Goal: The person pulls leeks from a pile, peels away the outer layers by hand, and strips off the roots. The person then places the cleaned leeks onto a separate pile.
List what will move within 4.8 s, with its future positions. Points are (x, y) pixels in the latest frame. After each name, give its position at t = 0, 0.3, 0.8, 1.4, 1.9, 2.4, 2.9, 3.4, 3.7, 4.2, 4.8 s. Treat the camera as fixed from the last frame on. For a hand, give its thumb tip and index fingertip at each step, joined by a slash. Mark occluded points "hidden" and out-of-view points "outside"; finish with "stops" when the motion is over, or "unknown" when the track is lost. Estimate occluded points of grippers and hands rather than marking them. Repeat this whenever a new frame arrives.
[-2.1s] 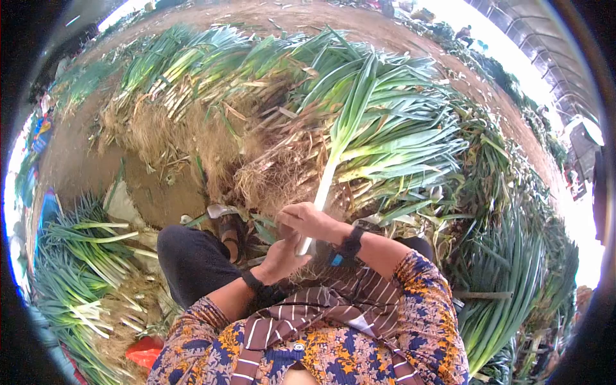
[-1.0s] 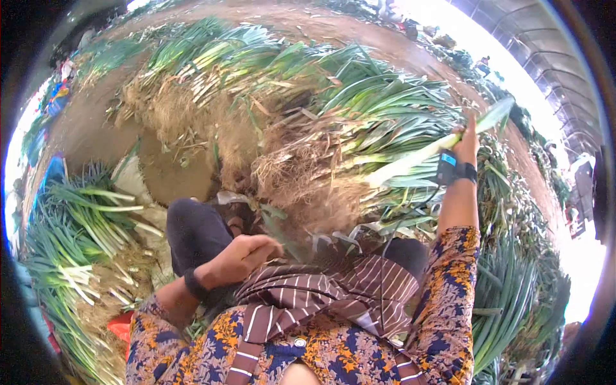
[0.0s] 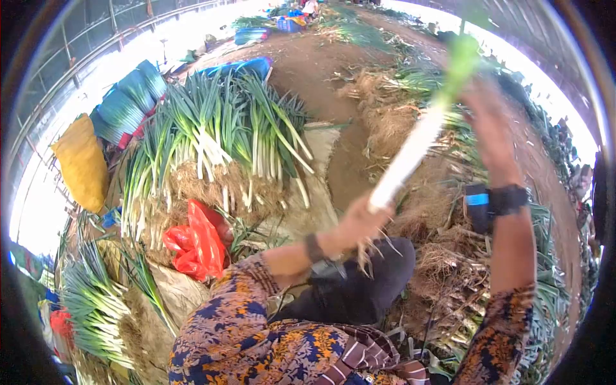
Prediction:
leek with white stalk and green leaves: (438, 111) (262, 100) hidden hidden hidden hidden hidden hidden hidden hidden hidden
leek with one bent leaf: hidden hidden hidden (517, 316) (504, 293) (502, 292) (504, 294) (506, 289) (502, 282) (499, 289) (495, 290)
left hand: (391, 213)/(393, 202) (269, 152)/(273, 155) (450, 226)/(448, 225) (466, 301)/(473, 288) (436, 327)/(433, 319) (433, 323)/(432, 313) (437, 327)/(437, 319) (453, 305)/(447, 314) (452, 302)/(447, 305) (439, 314)/(437, 309) (429, 313)/(429, 307)
right hand: (467, 89)/(473, 74) (443, 231)/(445, 220) (487, 315)/(483, 316) (520, 312)/(521, 313) (502, 294)/(498, 294) (503, 292)/(506, 295) (502, 362)/(502, 362) outside outside (483, 299)/(484, 298) (454, 348)/(451, 346)

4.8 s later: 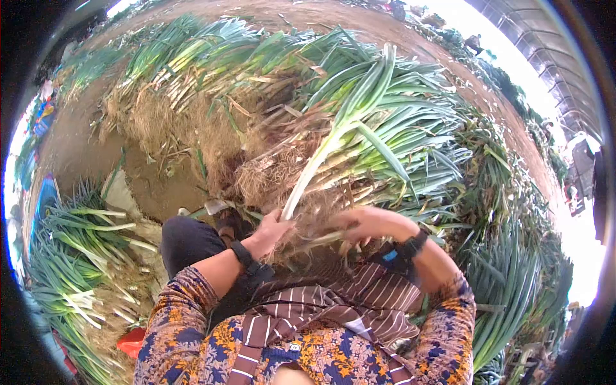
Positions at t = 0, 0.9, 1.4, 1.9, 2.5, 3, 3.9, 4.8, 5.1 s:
leek with one bent leaf: (333, 139) (329, 144) (333, 128) (329, 143) (326, 147) (322, 153) (305, 149) (179, 182) (66, 221)
left hand: (295, 223)/(292, 216) (295, 227)/(291, 219) (286, 217)/(286, 212) (288, 233)/(286, 227) (285, 242)/(299, 241) (294, 258)/(291, 252) (250, 292)/(239, 279) (192, 269)/(185, 262) (177, 264)/(180, 261)
right hand: (344, 232)/(340, 231) (318, 174)/(317, 177) (296, 205)/(301, 203) (292, 249)/(295, 250) (308, 193)/(297, 189) (309, 195)/(305, 196) (351, 124)/(329, 129) (158, 81)/(184, 71) (28, 224)/(29, 187)

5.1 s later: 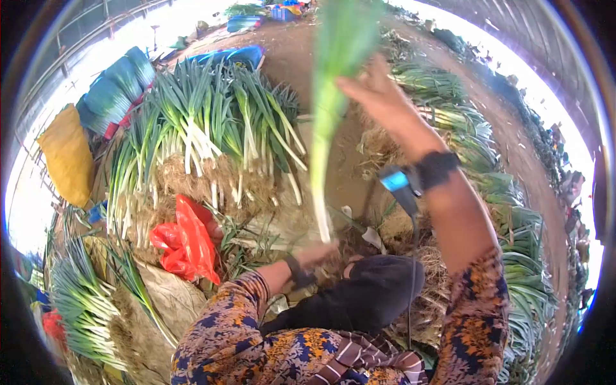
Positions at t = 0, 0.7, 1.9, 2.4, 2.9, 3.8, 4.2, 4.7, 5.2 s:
thick leek with long white stalk: hidden hidden (461, 366) (507, 323) (489, 296) (493, 282) (477, 276) (495, 275) (492, 296)
left hand: (333, 246)/(332, 245) (338, 215)/(337, 219) (455, 299)/(461, 289) (438, 332)/(438, 325) (425, 320)/(423, 314) (446, 305)/(438, 317) (433, 309)/(425, 323) (431, 312)/(422, 320) (428, 321)/(419, 324)
right hand: (347, 83)/(364, 66) (432, 358)/(434, 354) (463, 364)/(464, 364) (506, 331)/(508, 329) (470, 339)/(475, 336) (488, 326)/(484, 322) (477, 273)/(472, 278) (498, 276)/(491, 276) (487, 297)/(486, 303)

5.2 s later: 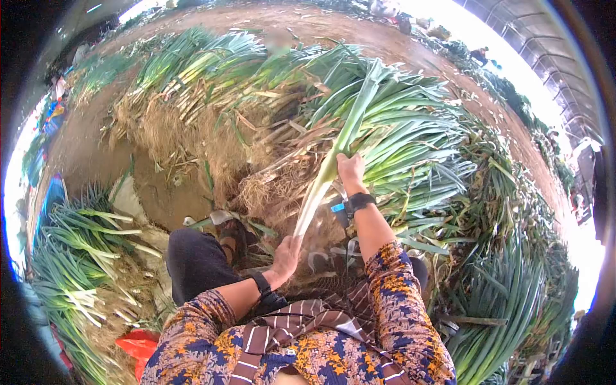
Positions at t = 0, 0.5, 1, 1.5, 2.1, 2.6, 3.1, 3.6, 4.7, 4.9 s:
thick leek with long white stalk: (339, 150) (348, 149) (355, 151) (346, 150) (353, 141) (352, 151) (384, 147) (441, 257) (491, 274) (484, 248)
left hand: (299, 237)/(300, 244) (302, 235)/(297, 240) (317, 243)/(316, 247) (317, 237)/(316, 241) (296, 237)/(307, 236) (309, 241)/(313, 234) (317, 229)/(325, 231) (305, 224)/(296, 222) (280, 237)/(272, 222) (314, 236)/(307, 223)
right hand: (339, 155)/(348, 158) (341, 153)/(344, 150) (351, 160)/(351, 155) (331, 189)/(327, 181) (293, 252)/(285, 245) (346, 158)/(351, 158) (375, 140)/(373, 144) (447, 244)/(454, 234) (524, 254)/(518, 253) (508, 227)/(505, 228)

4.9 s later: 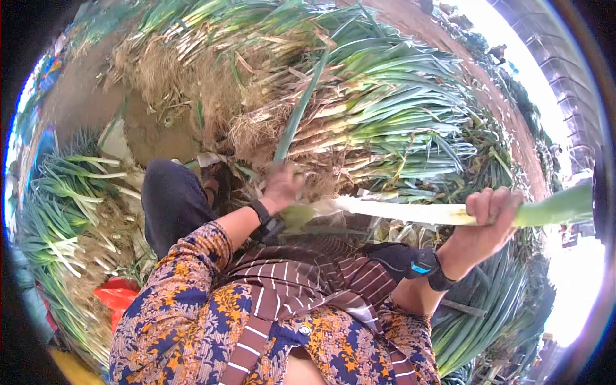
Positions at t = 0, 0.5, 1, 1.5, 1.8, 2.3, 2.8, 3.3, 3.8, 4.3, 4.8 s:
thick leek with long white stalk: (489, 215) (477, 217) (470, 230) (430, 197) (450, 193) (476, 197) (458, 198) (464, 196) (456, 171) (407, 149) (377, 152)
left hand: (301, 182)/(295, 168) (348, 196)/(344, 191) (352, 179)/(349, 180) (341, 179)/(342, 181) (341, 175)/(342, 182) (333, 171)/(335, 171) (313, 192)/(319, 189) (317, 163)/(314, 164) (364, 219)/(363, 211) (364, 173)/(368, 148) (337, 175)/(340, 170)
right hand: (518, 196)/(513, 197) (507, 210)/(505, 208) (494, 245)/(494, 230) (451, 198)/(470, 192) (475, 193)/(482, 196) (500, 191)/(496, 194) (480, 189)/(471, 192) (488, 184)/(480, 190) (469, 168)/(464, 148) (414, 133)/(400, 127) (388, 133)/(382, 133)

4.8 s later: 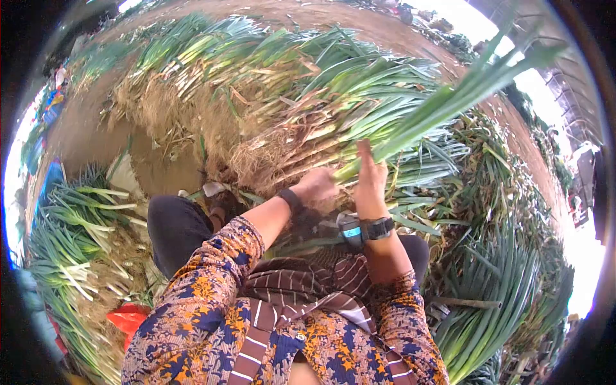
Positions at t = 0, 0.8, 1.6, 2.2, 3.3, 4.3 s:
thick leek with long white stalk: (364, 162) (399, 139) (360, 132) (384, 161) (378, 174) (390, 173)
left hand: (331, 188)/(334, 184) (294, 217)/(292, 202) (268, 194)/(265, 193) (218, 192)/(224, 193) (288, 222)/(292, 214) (282, 234)/(275, 222)
right hand: (367, 142)/(364, 143) (431, 117)/(413, 115) (389, 106)/(379, 112) (428, 132)/(412, 133) (428, 151)/(405, 145) (439, 149)/(421, 145)

